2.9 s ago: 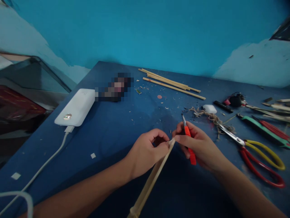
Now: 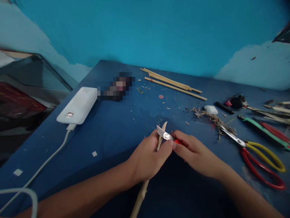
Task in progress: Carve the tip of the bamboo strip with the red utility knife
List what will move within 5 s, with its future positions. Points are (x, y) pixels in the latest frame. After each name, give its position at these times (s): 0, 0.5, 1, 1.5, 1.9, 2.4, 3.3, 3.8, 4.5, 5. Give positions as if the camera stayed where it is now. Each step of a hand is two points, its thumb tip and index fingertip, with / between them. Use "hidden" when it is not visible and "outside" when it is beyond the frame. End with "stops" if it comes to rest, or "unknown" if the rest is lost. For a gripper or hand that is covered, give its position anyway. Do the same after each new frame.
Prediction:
bamboo strip with pointed tip: (146, 181) (146, 183) (146, 184) (146, 184) (146, 185) (144, 184) (143, 175) (143, 175) (141, 176) (140, 176)
red utility knife: (176, 141) (174, 144) (173, 144) (174, 146) (174, 145) (173, 145) (178, 140) (176, 145) stops
left hand: (171, 140)/(169, 145) (172, 138)/(170, 143) (172, 138)/(168, 146) (171, 142)/(170, 147) (171, 140)/(169, 146) (168, 138)/(168, 146) (165, 136)/(164, 143) (166, 138)/(165, 141) (164, 143)/(165, 147) (163, 145)/(164, 149)
right hand: (170, 144)/(175, 150) (172, 137)/(178, 150) (171, 137)/(176, 150) (171, 138)/(178, 152) (172, 135)/(177, 151) (172, 135)/(177, 150) (175, 128)/(180, 146) (172, 134)/(177, 149) (172, 135)/(180, 151) (172, 137)/(180, 152)

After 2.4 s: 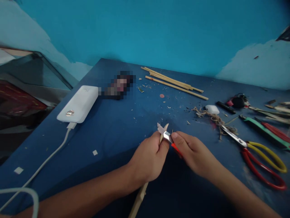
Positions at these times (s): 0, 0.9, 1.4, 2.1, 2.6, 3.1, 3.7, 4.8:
bamboo strip with pointed tip: (145, 183) (144, 174) (144, 174) (142, 175) (141, 176) (142, 176) (147, 175) (144, 177)
red utility knife: (174, 145) (179, 140) (177, 145) (178, 145) (178, 147) (178, 147) (178, 146) (177, 145)
left hand: (169, 137)/(169, 145) (166, 135)/(165, 142) (167, 138)/(166, 141) (164, 142)/(166, 146) (164, 144)/(165, 149) (180, 147)/(175, 149) (181, 144)/(172, 156) (179, 142)/(173, 152)
right hand: (173, 134)/(178, 150) (176, 128)/(181, 146) (173, 134)/(178, 149) (173, 135)/(180, 150) (173, 137)/(181, 152) (173, 135)/(181, 151) stops

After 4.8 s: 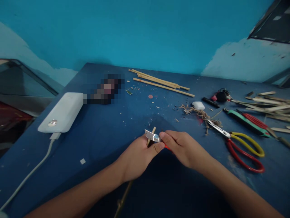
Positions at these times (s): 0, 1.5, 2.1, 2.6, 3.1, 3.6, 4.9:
bamboo strip with pointed tip: (131, 182) (131, 184) (133, 184) (136, 186) (140, 183) (137, 183) (135, 179)
left hand: (165, 142)/(160, 153) (161, 139)/(157, 142) (159, 135)/(152, 143) (155, 137)/(155, 146) (156, 138)/(154, 147) (159, 141)/(157, 146) (165, 146)/(160, 150)
right hand: (161, 134)/(170, 148) (160, 131)/(168, 145) (159, 129)/(165, 144) (162, 128)/(168, 145) (162, 133)/(169, 148) (161, 133)/(167, 147) (161, 134)/(166, 150)

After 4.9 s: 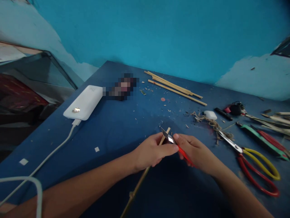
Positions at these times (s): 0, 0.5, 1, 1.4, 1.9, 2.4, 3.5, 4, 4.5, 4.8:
bamboo strip with pointed tip: (146, 172) (143, 176) (142, 178) (142, 177) (141, 175) (143, 179) (145, 174) (146, 174) (147, 173) (149, 164)
red utility knife: (179, 149) (179, 150) (177, 146) (177, 145) (178, 147) (176, 142) (178, 147) (174, 144) (175, 145) (178, 142)
left hand: (177, 147)/(172, 150) (179, 146)/(176, 153) (176, 142)/(176, 144) (176, 141)/(171, 146) (177, 145)/(170, 146) (173, 138)/(169, 142) (178, 144)/(171, 146) (172, 137)/(163, 137) (166, 139)/(167, 142) (165, 145)/(166, 145)
right hand: (173, 135)/(176, 151) (173, 136)/(177, 151) (173, 135)/(180, 151) (173, 134)/(179, 150) (173, 134)/(181, 151) (173, 132)/(179, 148) (173, 134)/(179, 151) (170, 133)/(174, 147) (173, 133)/(177, 147) (170, 148)/(172, 143)

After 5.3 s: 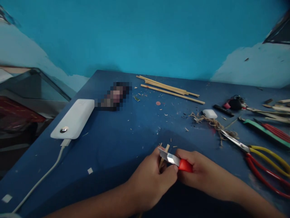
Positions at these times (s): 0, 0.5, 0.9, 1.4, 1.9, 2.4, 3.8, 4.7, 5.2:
bamboo strip with pointed tip: (153, 183) (155, 183) (157, 178) (157, 176) (154, 175) (153, 177) (153, 180) (150, 181) (148, 183)
left hand: (172, 166)/(172, 166) (177, 166)/(176, 168) (177, 163)/(178, 171) (177, 160)/(177, 159) (177, 163)/(170, 162) (175, 160)/(171, 158) (166, 162)/(168, 170) (167, 155)/(162, 166) (168, 150)/(162, 161)
right hand: (181, 175)/(184, 175) (180, 174)/(182, 174) (180, 175)/(184, 175) (177, 172)/(179, 174) (176, 173)/(181, 176) (175, 169)/(178, 173) (171, 173)/(183, 179) (166, 168)/(178, 174) (166, 163)/(177, 169)

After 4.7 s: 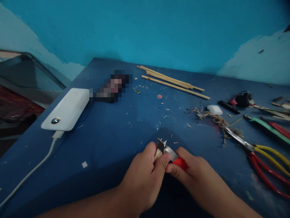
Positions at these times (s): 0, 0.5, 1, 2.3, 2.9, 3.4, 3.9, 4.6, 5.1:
bamboo strip with pointed tip: (147, 180) (145, 182) (145, 185) (145, 188) (144, 188) (144, 188) (145, 187) (146, 192) (148, 191)
red utility knife: (178, 162) (178, 159) (183, 155) (180, 161) (179, 164) (177, 162) (176, 163) (178, 168) (179, 170)
left hand: (167, 152)/(160, 164) (168, 148)/(161, 159) (170, 148)/(167, 158) (170, 155)/(170, 161) (172, 157)/(168, 161) (171, 155)/(168, 159) (171, 155)/(166, 160) (174, 162)/(172, 162) (175, 168)/(169, 168)
right hand: (165, 166)/(177, 171) (166, 161)/(176, 166) (173, 157)/(182, 166) (173, 155)/(178, 169) (172, 153)/(178, 169) (172, 152)/(178, 169) (171, 152)/(178, 169) (173, 155)/(181, 175) (172, 156)/(185, 177)

